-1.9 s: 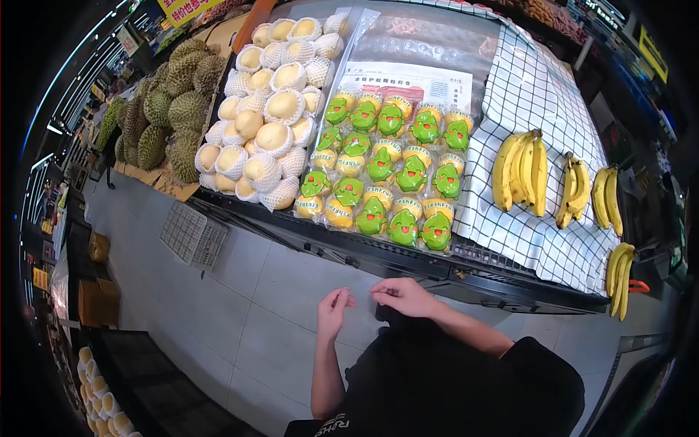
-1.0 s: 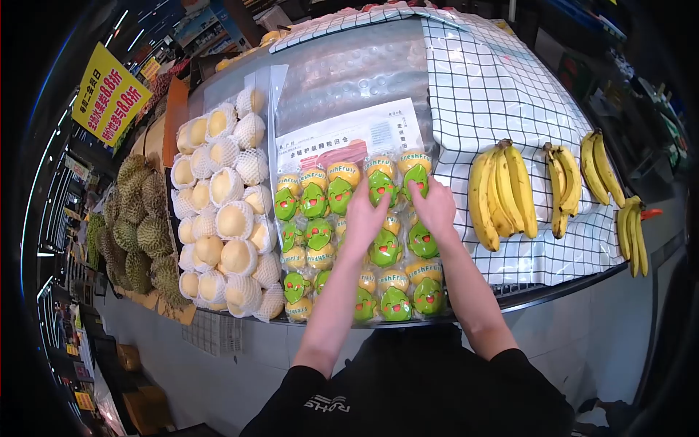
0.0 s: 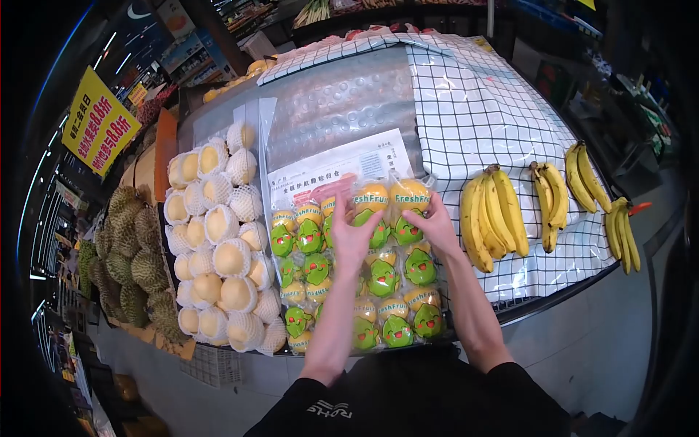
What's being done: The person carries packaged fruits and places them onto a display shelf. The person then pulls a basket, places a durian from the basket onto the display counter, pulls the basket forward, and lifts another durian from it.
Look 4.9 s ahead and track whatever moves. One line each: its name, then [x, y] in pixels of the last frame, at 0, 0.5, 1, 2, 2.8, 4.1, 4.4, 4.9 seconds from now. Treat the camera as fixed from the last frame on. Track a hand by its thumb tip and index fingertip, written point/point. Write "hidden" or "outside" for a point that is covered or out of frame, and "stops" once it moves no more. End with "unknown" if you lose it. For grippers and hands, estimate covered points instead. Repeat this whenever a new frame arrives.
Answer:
FreshFruit bag of yellow fruit: [370, 214] [351, 294] [335, 328] [328, 336] [327, 343] [336, 335] stops
FreshFruit bag of yellow fruit: [410, 211] [390, 284] [368, 322] [358, 325] [361, 329] [366, 332] stops
left hand: [379, 213]/[351, 187] [355, 292]/[340, 266] [334, 329]/[323, 308] [333, 341]/[302, 310] [324, 340]/[316, 321] [339, 328]/[335, 314] stops
right hand: [405, 213]/[414, 193] [381, 291]/[386, 256] [365, 315]/[365, 294] [352, 334]/[359, 298] [360, 317]/[361, 300] [363, 329]/[365, 315] stops

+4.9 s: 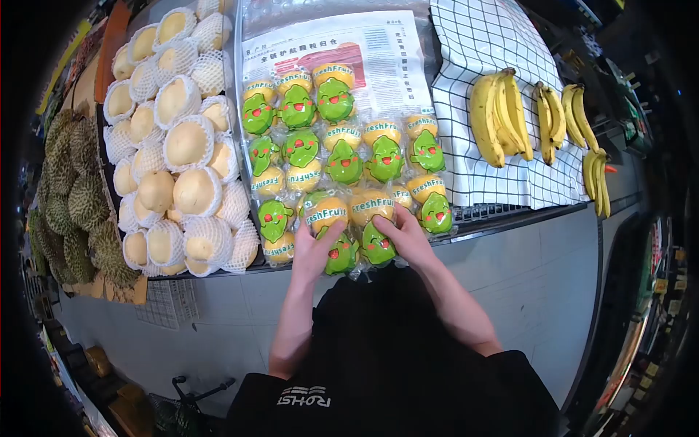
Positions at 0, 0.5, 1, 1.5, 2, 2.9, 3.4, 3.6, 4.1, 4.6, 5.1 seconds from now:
FreshFruit bag of yellow fruit: [331, 233] [337, 243] [411, 247] [441, 242] [427, 250] [435, 254] [436, 254] [437, 252] [437, 249] [443, 249] [454, 247]
FreshFruit bag of yellow fruit: [374, 226] [380, 238] [458, 242] [485, 238] [465, 241] [474, 245] [479, 244] [481, 243] [482, 242] [483, 241] [491, 242]
left hand: [342, 224]/[333, 206] [326, 229]/[327, 207] [411, 244]/[396, 198] [436, 225]/[431, 202] [417, 224]/[429, 218] [441, 254]/[427, 222] [449, 256]/[424, 215] [450, 253]/[423, 211] [452, 248]/[430, 215] [458, 251]/[434, 212] [469, 246]/[446, 214]
right hand: [375, 219]/[373, 205] [380, 237]/[384, 205] [454, 254]/[462, 205] [485, 248]/[487, 206] [476, 224]/[458, 222] [488, 232]/[467, 220] [489, 238]/[476, 215] [487, 242]/[479, 214] unknown

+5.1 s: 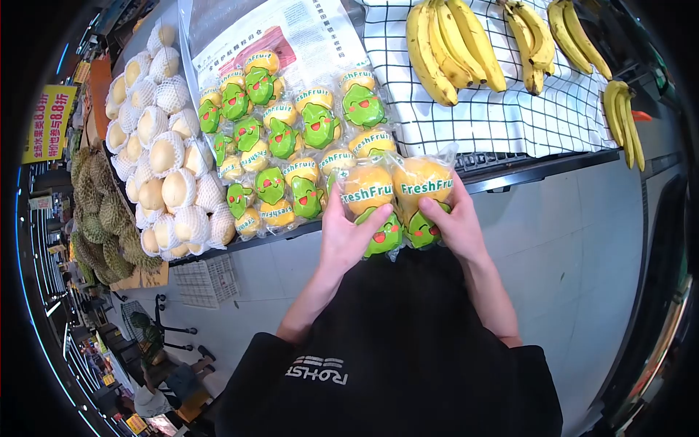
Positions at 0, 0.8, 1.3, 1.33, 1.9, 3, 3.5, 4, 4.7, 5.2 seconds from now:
FreshFruit bag of yellow fruit: [371, 210] [428, 228] [366, 270] [362, 273] [338, 289] [354, 290] [379, 291] [442, 290] [590, 301] [632, 267]
FreshFruit bag of yellow fruit: [424, 201] [472, 217] [418, 256] [413, 259] [389, 285] [399, 293] [421, 305] [480, 305] [594, 312] [628, 283]
left hand: [389, 207]/[362, 172] [438, 236]/[413, 191] [374, 276]/[353, 232] [370, 279]/[349, 236] [346, 301]/[332, 255] [353, 288]/[358, 261] [375, 285]/[383, 262] [449, 302]/[449, 258] [599, 302]/[598, 281] [639, 269]/[635, 254]
right hand: [420, 201]/[425, 165] [473, 209]/[469, 188] [419, 248]/[418, 225] [414, 252]/[414, 228] [383, 289]/[396, 259] [400, 288]/[401, 270] [436, 301]/[432, 279] [474, 317]/[486, 286] [602, 309]/[599, 299] [635, 281]/[629, 274]

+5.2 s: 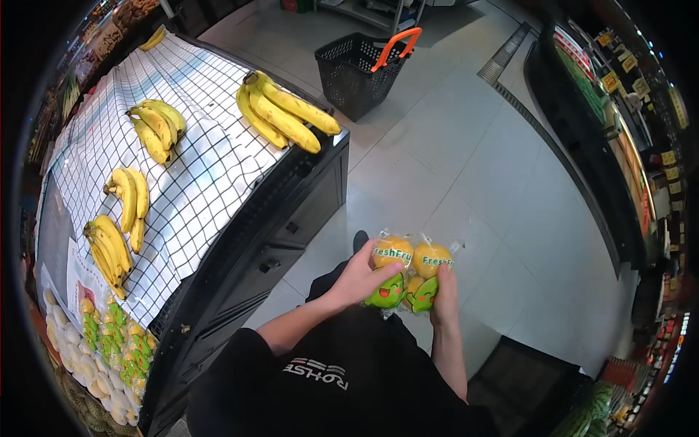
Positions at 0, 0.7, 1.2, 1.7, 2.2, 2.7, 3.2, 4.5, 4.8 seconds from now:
FreshFruit bag of yellow fruit: [389, 270] [404, 120] [409, 40] [394, 23] [342, 7] [275, 1] [249, 6] outside outside
FreshFruit bag of yellow fruit: [428, 275] [436, 125] [430, 39] [409, 18] [360, 3] outside [265, 2] outside outside
left hand: [400, 264]/[394, 241] [408, 106]/[399, 107] [404, 30]/[394, 34] [382, 12]/[381, 21] outside/[331, 6] outside/[268, 2] [250, 1]/[243, 9] outside outside/[197, 2]
right hand: [441, 263]/[429, 259] [440, 114]/[435, 114] [432, 29]/[422, 29] [408, 8]/[397, 12] outside outside [260, 1]/[261, 3] outside outside

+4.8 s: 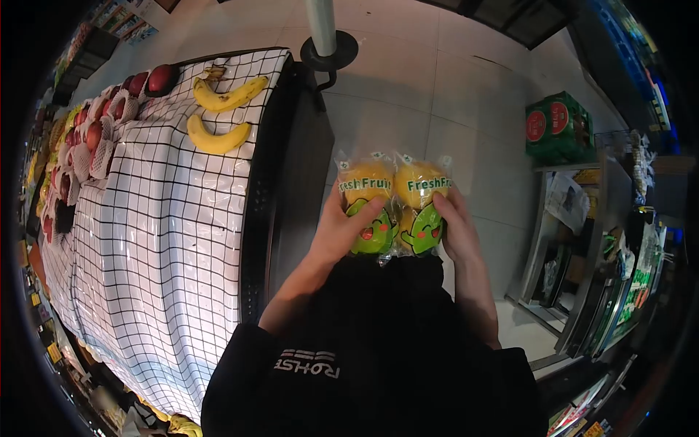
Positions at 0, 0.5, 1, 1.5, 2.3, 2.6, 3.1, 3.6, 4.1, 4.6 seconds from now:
FreshFruit bag of yellow fruit: [368, 206] [434, 74] [436, 9] outside outside outside outside outside [147, 22] [116, 38]
FreshFruit bag of yellow fruit: [422, 205] [467, 85] [461, 18] outside outside outside outside outside [148, 15] [119, 34]
left hand: [381, 202]/[366, 172] [437, 53]/[426, 54] outside/[424, 1] outside outside outside outside outside [137, 29]/[140, 31] [111, 40]/[111, 47]
right hand: [433, 195]/[430, 169] [472, 72]/[466, 63] [464, 7]/[455, 9] outside outside outside outside outside [143, 15]/[143, 21] [114, 35]/[116, 40]

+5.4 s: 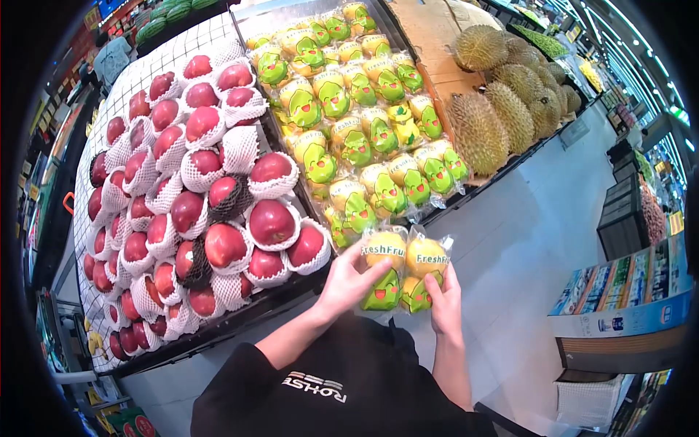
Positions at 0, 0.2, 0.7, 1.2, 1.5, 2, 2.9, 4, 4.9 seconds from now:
FreshFruit bag of yellow fruit: [382, 269] [378, 213] [357, 58] [333, 43] stops
FreshFruit bag of yellow fruit: [424, 273] [422, 210] [392, 54] [354, 41] [351, 45] [359, 38] stops
left hand: [389, 261]/[386, 241] [380, 207]/[363, 183] [357, 52]/[331, 32] [333, 36]/[326, 22] [331, 43]/[332, 28] [326, 45]/[329, 26] [328, 44]/[328, 26] [384, 210]/[380, 202] [400, 256]/[399, 247]
right hand: [426, 275]/[432, 254] [423, 208]/[427, 187] [393, 47]/[392, 44] [355, 31]/[358, 29] [356, 36]/[360, 31] [365, 30]/[369, 17] [366, 41]/[363, 27] [386, 187]/[381, 181] [383, 183]/[379, 179]

